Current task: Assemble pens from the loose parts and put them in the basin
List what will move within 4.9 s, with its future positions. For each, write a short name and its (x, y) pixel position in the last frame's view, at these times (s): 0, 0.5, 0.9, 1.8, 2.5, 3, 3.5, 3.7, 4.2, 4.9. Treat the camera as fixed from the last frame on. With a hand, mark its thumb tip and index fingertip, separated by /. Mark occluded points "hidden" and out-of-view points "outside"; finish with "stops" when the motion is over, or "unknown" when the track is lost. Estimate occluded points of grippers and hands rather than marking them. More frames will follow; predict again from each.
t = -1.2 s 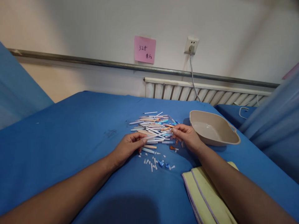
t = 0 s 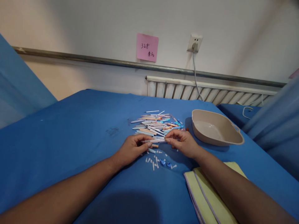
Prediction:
pale pink pen barrel: (150, 141) (150, 142) (151, 142) (150, 141) (151, 141) (151, 140) (152, 138) (152, 138) (152, 137) (208, 132)
left hand: (153, 145)/(155, 142) (154, 146)/(155, 141) (152, 140)/(151, 145) (153, 144)/(152, 137) (152, 144)/(152, 140) (153, 144)/(153, 137) (148, 135)/(148, 133) (148, 135)/(148, 132) (152, 140)/(151, 135) (147, 133)/(145, 131)
right hand: (166, 140)/(166, 141) (164, 146)/(163, 145) (165, 145)/(163, 144) (164, 145)/(163, 143) (164, 145)/(163, 143) (165, 145)/(162, 141) (166, 143)/(164, 132) (166, 141)/(165, 132) (166, 141)/(162, 137) (212, 130)/(211, 132)

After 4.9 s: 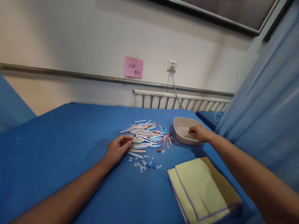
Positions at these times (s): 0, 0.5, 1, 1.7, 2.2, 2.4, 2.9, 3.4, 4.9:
light blue pen barrel: (135, 155) (135, 155) (135, 155) (136, 156) (137, 157) (136, 158) (129, 148) (124, 142) (116, 143)
left hand: (135, 141)/(133, 140) (124, 145)/(124, 143) (131, 152)/(134, 153) (133, 158)/(137, 155) (133, 159)/(136, 156) (134, 160)/(137, 158) (128, 151)/(128, 151) (126, 144)/(125, 144) (118, 141)/(120, 140)
right hand: (191, 135)/(190, 136) (147, 146)/(146, 147) (158, 142)/(157, 143) (158, 142)/(157, 143) (155, 144)/(155, 146) (153, 146)/(150, 146) (150, 149)/(148, 148) (150, 149)/(150, 149) (151, 147)/(151, 149)

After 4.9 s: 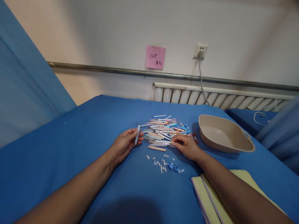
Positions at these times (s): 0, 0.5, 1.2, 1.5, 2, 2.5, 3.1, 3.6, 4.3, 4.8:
light blue pen barrel: (137, 135) (137, 135) (140, 137) (146, 139) (147, 141) (153, 150) (150, 145) (145, 140) stops
white ink refill: (161, 145) (161, 149) (162, 155) (162, 155) (162, 155) (162, 155) (162, 155) (161, 154) (161, 147) (162, 144)
white ink refill: hidden hidden hidden (164, 140) (163, 140) (164, 148) (165, 145) hidden hidden hidden
left hand: (139, 133)/(141, 132) (139, 133)/(139, 132) (144, 135)/(143, 134) (149, 141)/(149, 139) (149, 143)/(152, 141) (156, 152)/(159, 146) (152, 148)/(154, 142) (149, 143)/(150, 138) (147, 140)/(148, 138) (147, 143)/(150, 140)
right hand: (172, 144)/(172, 146) (171, 151)/(171, 152) (168, 137)/(168, 138) (173, 140)/(171, 141) (175, 139)/(173, 142) (166, 147)/(162, 143) (172, 143)/(168, 143) (172, 152)/(170, 150) (173, 150)/(168, 147) (172, 150)/(168, 148)

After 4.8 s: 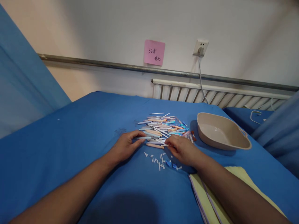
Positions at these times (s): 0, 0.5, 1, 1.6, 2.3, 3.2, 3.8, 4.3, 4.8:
light blue pen barrel: (143, 138) (148, 143) (156, 154) (148, 145) (145, 141) (144, 141) (151, 141) (149, 145) (150, 150)
white ink refill: (160, 141) (159, 143) (165, 151) (154, 131) (151, 127) (151, 126) (159, 137) hidden hidden
blue pen top section: hidden hidden hidden hidden hidden (172, 141) (169, 135) (164, 143) (165, 147)
left hand: (145, 140)/(147, 138) (149, 145)/(151, 144) (159, 154)/(163, 157) (151, 141)/(155, 142) (149, 138)/(148, 138) (149, 138)/(147, 137) (152, 144)/(151, 143) (153, 147)/(153, 148) (156, 152)/(157, 151)
right hand: (170, 148)/(166, 146) (168, 145)/(164, 144) (161, 155)/(156, 137) (168, 166)/(168, 161) (177, 134)/(179, 138) (178, 141)/(176, 141) (175, 136)/(173, 136) (169, 143)/(166, 144) (164, 151)/(162, 149)

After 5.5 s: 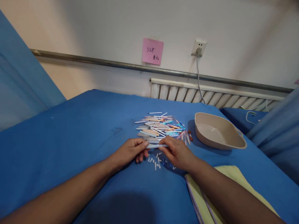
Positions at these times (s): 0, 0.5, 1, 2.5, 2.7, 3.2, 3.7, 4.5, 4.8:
light blue pen barrel: (150, 146) (146, 147) (147, 142) (146, 150) (145, 150) (144, 144) (147, 149) (148, 146) (148, 146)
blue pen top section: (162, 146) (161, 146) (155, 135) (158, 144) (156, 144) (152, 136) (156, 141) (153, 134) (153, 134)
left hand: (150, 144)/(149, 148) (151, 150)/(151, 146) (150, 144)/(150, 145) (154, 155)/(155, 154) (155, 153)/(151, 156) (152, 147)/(150, 149) (156, 152)/(153, 155) (155, 150)/(154, 153) (154, 149)/(152, 153)
right hand: (161, 149)/(159, 147) (161, 150)/(159, 148) (168, 140)/(169, 145) (158, 152)/(158, 152) (157, 152)/(158, 152) (159, 151)/(161, 154) (155, 154)/(156, 152) (153, 154)/(153, 153) (154, 154)/(154, 154)

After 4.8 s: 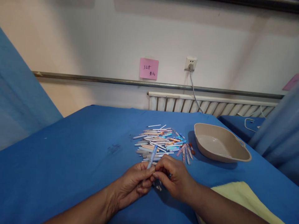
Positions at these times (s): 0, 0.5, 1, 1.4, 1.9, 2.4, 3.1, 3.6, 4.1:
blue pen top section: (154, 151) (156, 153) (159, 159) (159, 159) (160, 163) (156, 155) (160, 159) (159, 159) (160, 163)
blue pen clip cap: (166, 183) (166, 183) (166, 183) (166, 183) (166, 183) (165, 183) (168, 151) (168, 152) (168, 157)
left hand: (157, 169)/(155, 173) (152, 158)/(158, 165) (155, 165)/(156, 173) (155, 167)/(156, 172) (156, 171)/(157, 175) (153, 164)/(153, 168) (156, 169)/(154, 172) (156, 169)/(154, 172) (157, 173)/(156, 175)
right hand: (157, 175)/(157, 175) (167, 152)/(169, 156) (170, 151)/(172, 154) (169, 156)/(170, 158) (164, 159)/(166, 159) (168, 189)/(165, 182) (169, 151)/(168, 148) (169, 152)/(169, 149) (164, 160)/(167, 155)

